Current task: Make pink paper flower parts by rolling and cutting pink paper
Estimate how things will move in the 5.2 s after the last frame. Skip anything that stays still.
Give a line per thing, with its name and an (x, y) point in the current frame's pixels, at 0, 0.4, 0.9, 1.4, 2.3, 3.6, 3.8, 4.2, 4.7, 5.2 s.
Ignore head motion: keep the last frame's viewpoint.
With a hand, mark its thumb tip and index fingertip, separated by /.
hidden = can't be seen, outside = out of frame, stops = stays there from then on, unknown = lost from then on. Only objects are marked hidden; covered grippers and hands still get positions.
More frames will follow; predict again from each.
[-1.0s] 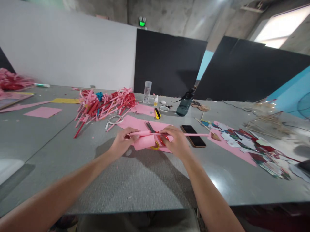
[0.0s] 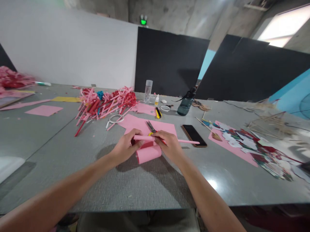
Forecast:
curled pink paper strip: (148, 151) (147, 151) (148, 151) (147, 151) (145, 155) (147, 155) (147, 155) (147, 155) (146, 158) (147, 159)
left hand: (143, 140)/(142, 135) (143, 138)/(138, 144) (138, 131)/(135, 145) (137, 130)/(134, 142) (142, 138)/(142, 140) (145, 142)/(145, 142) (144, 142)/(146, 141) (145, 143)/(146, 143) (145, 143)/(145, 144) (144, 144)/(144, 146)
right hand: (155, 138)/(150, 137) (154, 139)/(150, 138) (154, 138)/(152, 138) (153, 138)/(151, 138) (151, 141)/(149, 141) (149, 142)/(148, 143) (149, 141)/(149, 142) (148, 143)/(147, 143) stops

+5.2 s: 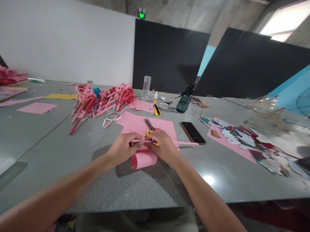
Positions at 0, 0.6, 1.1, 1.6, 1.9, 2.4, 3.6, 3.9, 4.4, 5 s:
curled pink paper strip: (144, 157) (145, 155) (144, 156) (143, 152) (144, 151) (143, 149) (144, 145) (146, 139) (147, 136) (149, 138)
long thin pink paper stick: (165, 142) (163, 143) (163, 142) (162, 141) (164, 139) (164, 139) (170, 138) (170, 138) (170, 138) (172, 139)
left hand: (142, 141)/(141, 144) (142, 142)/(143, 142) (141, 142)/(143, 142) (141, 141)/(143, 140) (142, 140)/(143, 140) (142, 140)/(144, 139) (142, 135)/(143, 140) (144, 142)/(143, 137) (142, 140)/(142, 140) (143, 140)/(141, 151)
right hand: (148, 142)/(146, 142) (149, 142)/(145, 143) (148, 142)/(145, 142) (147, 142)/(145, 141) (148, 141)/(145, 140) (148, 141)/(144, 138) (149, 139)/(145, 138) (151, 135)/(149, 135) (153, 133)/(152, 132) (155, 132)/(154, 132)

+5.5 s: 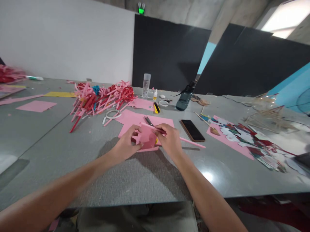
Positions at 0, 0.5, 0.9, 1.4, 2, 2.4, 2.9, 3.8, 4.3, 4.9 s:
curled pink paper strip: (147, 137) (144, 149) (143, 147) (144, 148) (143, 149) (144, 147) (144, 145) (144, 142) (144, 141) (143, 139)
long thin pink paper stick: (172, 135) (167, 136) (163, 138) stops
left hand: (141, 143)/(142, 132) (142, 136)/(143, 136) (140, 137)/(143, 134) (143, 138)/(146, 138) (140, 139)/(144, 137) (142, 137)/(143, 136) stops
right hand: (155, 130)/(154, 129) (148, 137)/(146, 137) (147, 136)/(144, 135) (148, 138)/(144, 139) (148, 137)/(144, 140) (147, 138)/(144, 137) (149, 138)/(144, 137) (148, 138)/(144, 138) stops

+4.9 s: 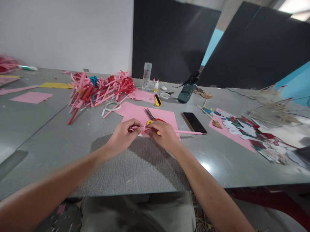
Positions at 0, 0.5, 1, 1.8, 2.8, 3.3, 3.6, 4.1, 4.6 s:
curled pink paper strip: (143, 131) (143, 129) (138, 122) (142, 127) (143, 125) (142, 125) (141, 128) (141, 131) (143, 126)
long thin pink paper stick: (167, 131) (168, 130) (171, 129) (176, 144) stops
left hand: (142, 128)/(144, 128) (140, 128)/(142, 123) (133, 119)/(133, 118) (140, 125)/(138, 119) (139, 122)/(140, 117) (142, 123)/(141, 124) (141, 124)/(139, 129) (141, 127)/(141, 131) (144, 129)/(146, 130)
right hand: (148, 130)/(145, 129) (150, 128)/(146, 127) (155, 124)/(153, 126) (147, 128)/(146, 130) (146, 126)/(148, 129) (146, 125)/(147, 130) (142, 128)/(144, 126) (140, 131)/(145, 119) (143, 128)/(147, 117)

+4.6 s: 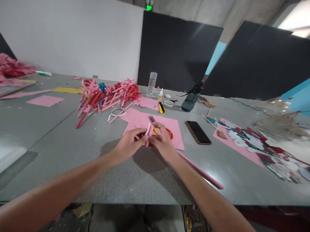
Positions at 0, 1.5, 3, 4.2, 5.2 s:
curled pink paper strip: (148, 134) (150, 134) (138, 157) (137, 160) (142, 137)
left hand: (149, 136)/(151, 138) (149, 136)/(148, 134) (137, 143)/(141, 147) (137, 145)/(138, 149) (139, 126)/(140, 125)
right hand: (148, 136)/(152, 124) (156, 131)/(157, 129) (143, 154)/(136, 153) (142, 156)/(133, 157) (144, 139)/(144, 136)

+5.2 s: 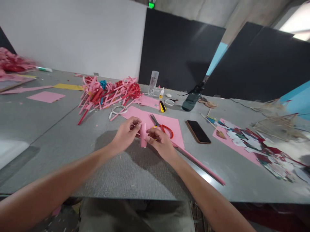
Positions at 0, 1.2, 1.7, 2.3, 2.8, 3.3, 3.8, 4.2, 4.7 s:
curled pink paper strip: (143, 135) (149, 129) (152, 131) (153, 134) (154, 134) (155, 131) (155, 135) (146, 140) (151, 147)
left hand: (141, 124)/(141, 123) (146, 132)/(146, 125) (146, 133)/(148, 130) (151, 141)/(153, 132) (153, 142)/(153, 131) (152, 139)/(151, 127) (150, 137)/(149, 125) (148, 131)/(148, 129) (147, 140)/(150, 133)
right hand: (146, 137)/(145, 134) (152, 136)/(150, 131) (153, 136)/(154, 137) (156, 129)/(156, 130) (158, 124)/(158, 129) (163, 125)/(161, 126) (150, 135)/(151, 132) (149, 137)/(152, 128) (152, 134)/(152, 134)

